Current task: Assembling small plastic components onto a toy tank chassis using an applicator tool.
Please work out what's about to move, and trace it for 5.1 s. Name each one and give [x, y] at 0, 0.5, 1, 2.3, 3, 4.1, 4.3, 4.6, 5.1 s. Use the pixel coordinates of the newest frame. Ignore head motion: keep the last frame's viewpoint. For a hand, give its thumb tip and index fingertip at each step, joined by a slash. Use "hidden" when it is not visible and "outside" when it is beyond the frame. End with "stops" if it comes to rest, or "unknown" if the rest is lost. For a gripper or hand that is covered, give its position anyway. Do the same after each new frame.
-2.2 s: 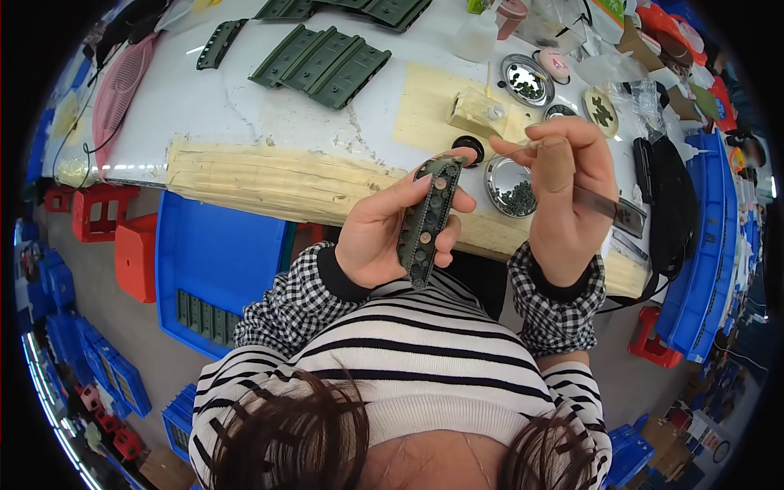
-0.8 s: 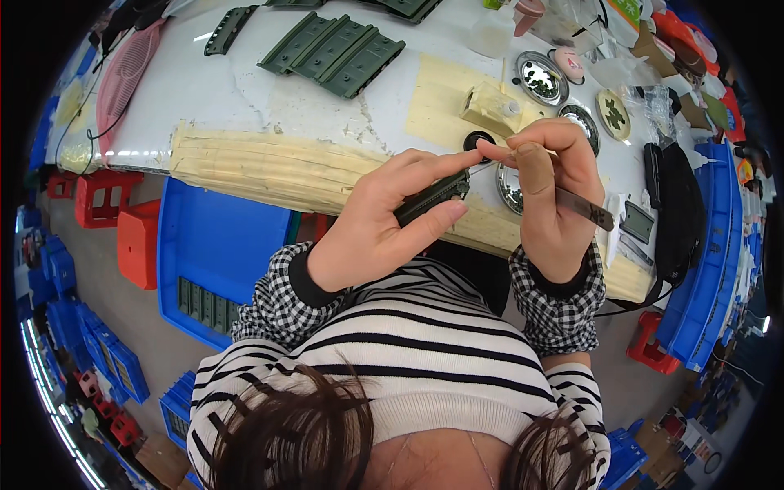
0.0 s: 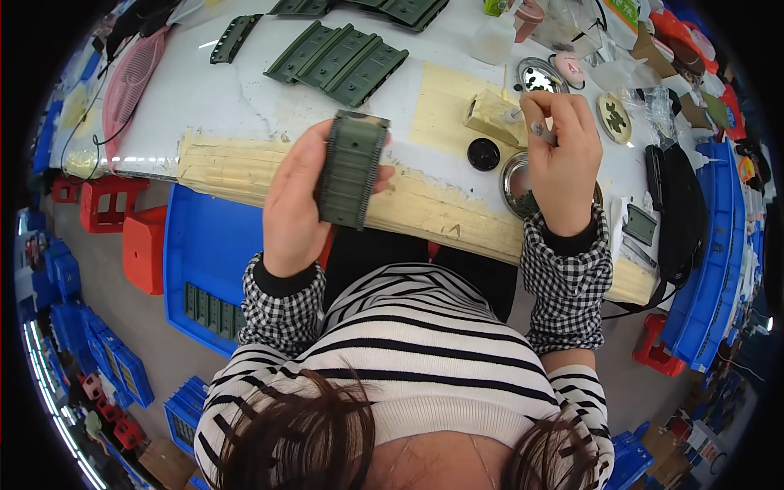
green toy tank chassis: [352, 169] [232, 133] stops
green toy tank chassis: [369, 75] [369, 75] [372, 68] [440, 183] [437, 188] [471, 205] [471, 204] [471, 204] [467, 199]
metal tweezers: [539, 127] [602, 190] [617, 237] [581, 186] [573, 173] [568, 220] [567, 226] [564, 232] [560, 234]
left hand: [320, 137]/[357, 120] [245, 125]/[219, 112] [376, 86]/[363, 75] [442, 186]/[456, 178] [440, 186]/[448, 194] [457, 173]/[481, 203] [457, 173]/[485, 201] stops
right hand: [541, 122]/[537, 97] [576, 148]/[576, 135] [673, 253]/[596, 172] [557, 185]/[553, 178] [551, 180]/[548, 176] [531, 210]/[514, 192] [523, 214]/[511, 192] [513, 221]/[507, 198] [517, 225]/[502, 197]

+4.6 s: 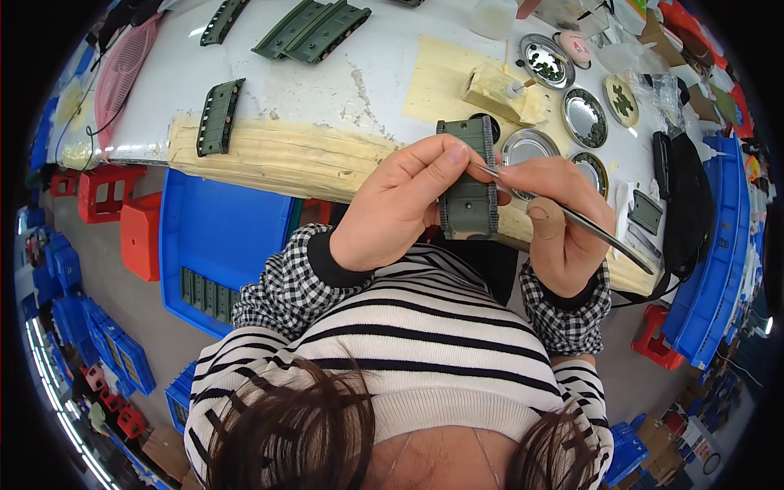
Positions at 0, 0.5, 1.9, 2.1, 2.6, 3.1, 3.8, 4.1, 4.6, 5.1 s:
green toy tank chassis: [468, 179] [465, 174] [395, 134] [401, 134] [414, 139] [414, 141] [418, 143] [422, 142] [426, 149] [431, 143]
metal tweezers: [571, 213] [566, 215] [566, 161] [573, 186] [559, 208] [557, 213] [542, 229] [544, 238] [536, 249] [545, 256]
left hand: [453, 145]/[483, 175] [453, 142]/[484, 172] [398, 124]/[407, 92] [400, 121]/[411, 93] [415, 123]/[426, 103] [414, 125]/[427, 107] [418, 128]/[428, 108] [419, 125]/[432, 104] [417, 131]/[434, 114] [426, 125]/[450, 102]
right hand: [514, 199]/[508, 174] [519, 203]/[503, 173] [540, 139]/[516, 137] [575, 176]/[528, 162] [525, 193]/[498, 172] [524, 196]/[498, 173] [514, 215]/[496, 184] [492, 222]/[495, 190] [487, 227]/[491, 195] [488, 265]/[500, 206]

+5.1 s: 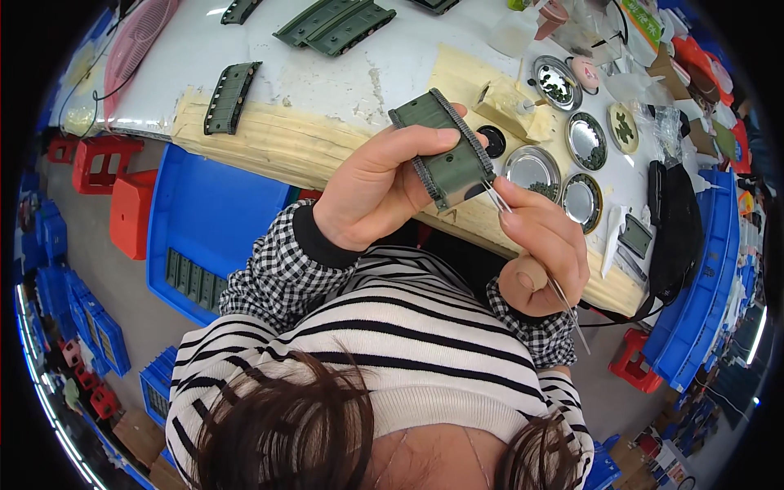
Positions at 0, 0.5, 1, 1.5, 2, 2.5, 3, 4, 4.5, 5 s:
green toy tank chassis: [442, 148] [440, 145] [439, 146] [444, 150] [427, 146] [452, 178] [458, 187] [478, 202] stops
metal tweezers: [544, 265] [542, 266] [544, 263] [557, 270] [581, 216] [587, 218] [573, 207] [550, 255] [551, 255] [560, 244]
left hand: [441, 129]/[464, 111] [442, 128]/[462, 109] [439, 129]/[460, 110] [442, 133]/[464, 111] [443, 150]/[449, 115] [463, 170]/[475, 162] [468, 170]/[470, 187] [475, 154]/[492, 189] [475, 157]/[494, 190] [474, 160]/[487, 195]
right hand: [489, 269]/[506, 214] [486, 260]/[501, 211] [492, 253]/[502, 211] [521, 255]/[527, 214] [552, 197]/[548, 192] [560, 197]/[551, 192] [546, 194]/[542, 189] [493, 240]/[510, 197] [491, 243]/[507, 197] [509, 226]/[510, 196]

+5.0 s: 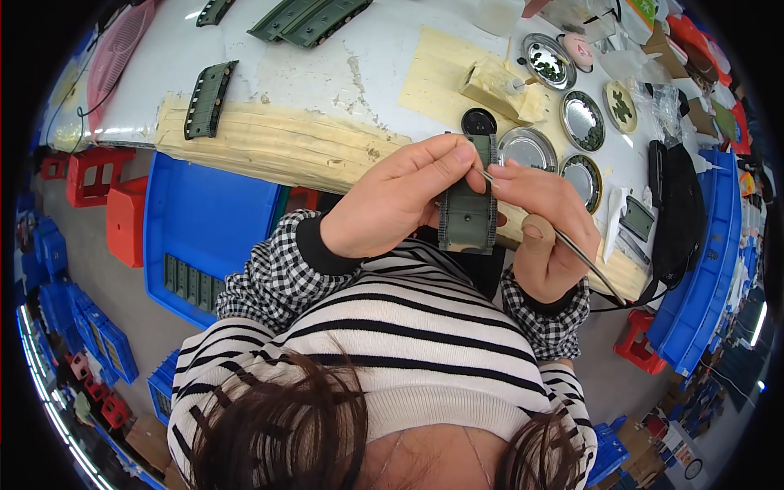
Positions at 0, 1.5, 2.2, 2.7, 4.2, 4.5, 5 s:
green toy tank chassis: [467, 194] [399, 123] [428, 124] hidden [431, 128] [440, 113] [471, 158]
metal tweezers: [557, 233] [565, 164] [528, 238] [530, 239] [509, 255] [577, 217] [533, 208]
left hand: [462, 146]/[478, 182] [398, 117]/[406, 76] [428, 114]/[428, 70] unknown
right hand: [502, 215]/[501, 183] [538, 137]/[517, 131] [480, 212]/[468, 185] [481, 212]/[471, 184] [452, 231]/[459, 196] [518, 187]/[534, 149] [496, 168]/[508, 131]

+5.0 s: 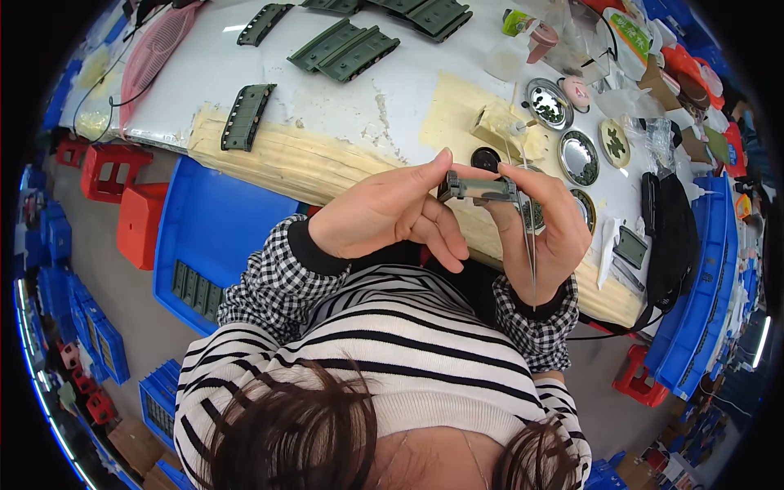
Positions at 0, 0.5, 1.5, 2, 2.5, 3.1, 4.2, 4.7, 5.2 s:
green toy tank chassis: [478, 190] [476, 197] [444, 204] [450, 210] [483, 223] [458, 190] [471, 211] stops
metal tweezers: [529, 233] [536, 235] [583, 225] [579, 222] [520, 290] [539, 259] [538, 263] [529, 276] [549, 273]
left hand: [438, 155]/[486, 192] [447, 170]/[472, 198] [461, 217]/[465, 177] [465, 213]/[471, 165] [498, 221]/[497, 232] [480, 212]/[479, 211] [464, 226]/[476, 143] [467, 230]/[477, 154] [467, 234]/[476, 153]
right hand: [499, 199]/[509, 167] [489, 205]/[508, 174] [577, 206]/[577, 195] [587, 208]/[589, 203] [511, 241]/[517, 221] [496, 223]/[503, 203] [520, 198]/[523, 182] [518, 215]/[515, 191] [520, 213]/[523, 192]

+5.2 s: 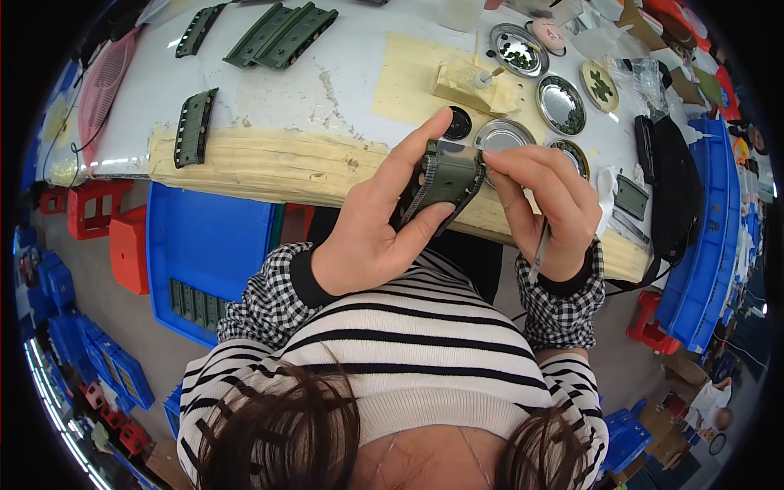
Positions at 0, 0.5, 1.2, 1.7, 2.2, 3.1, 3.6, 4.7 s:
green toy tank chassis: [441, 185] [446, 193] [450, 197] [454, 200] [440, 188] [421, 185] [417, 183] [437, 179]
metal tweezers: [540, 243] [515, 250] [496, 261] [490, 266] [603, 129] [566, 110] [587, 94] [515, 235]
left hand: [440, 207]/[435, 115] [439, 217]/[459, 126] [436, 217]/[463, 136] [438, 219]/[461, 133] [447, 206]/[449, 125] [433, 187]/[440, 118] [430, 190]/[442, 129] [452, 190]/[457, 181]
right hand: [498, 176]/[496, 152] [503, 189]/[501, 164] [489, 193]/[483, 164] [484, 201]/[472, 166] [590, 117]/[591, 110] [562, 108]/[562, 102] [567, 101]/[564, 96] [463, 187]/[465, 173]

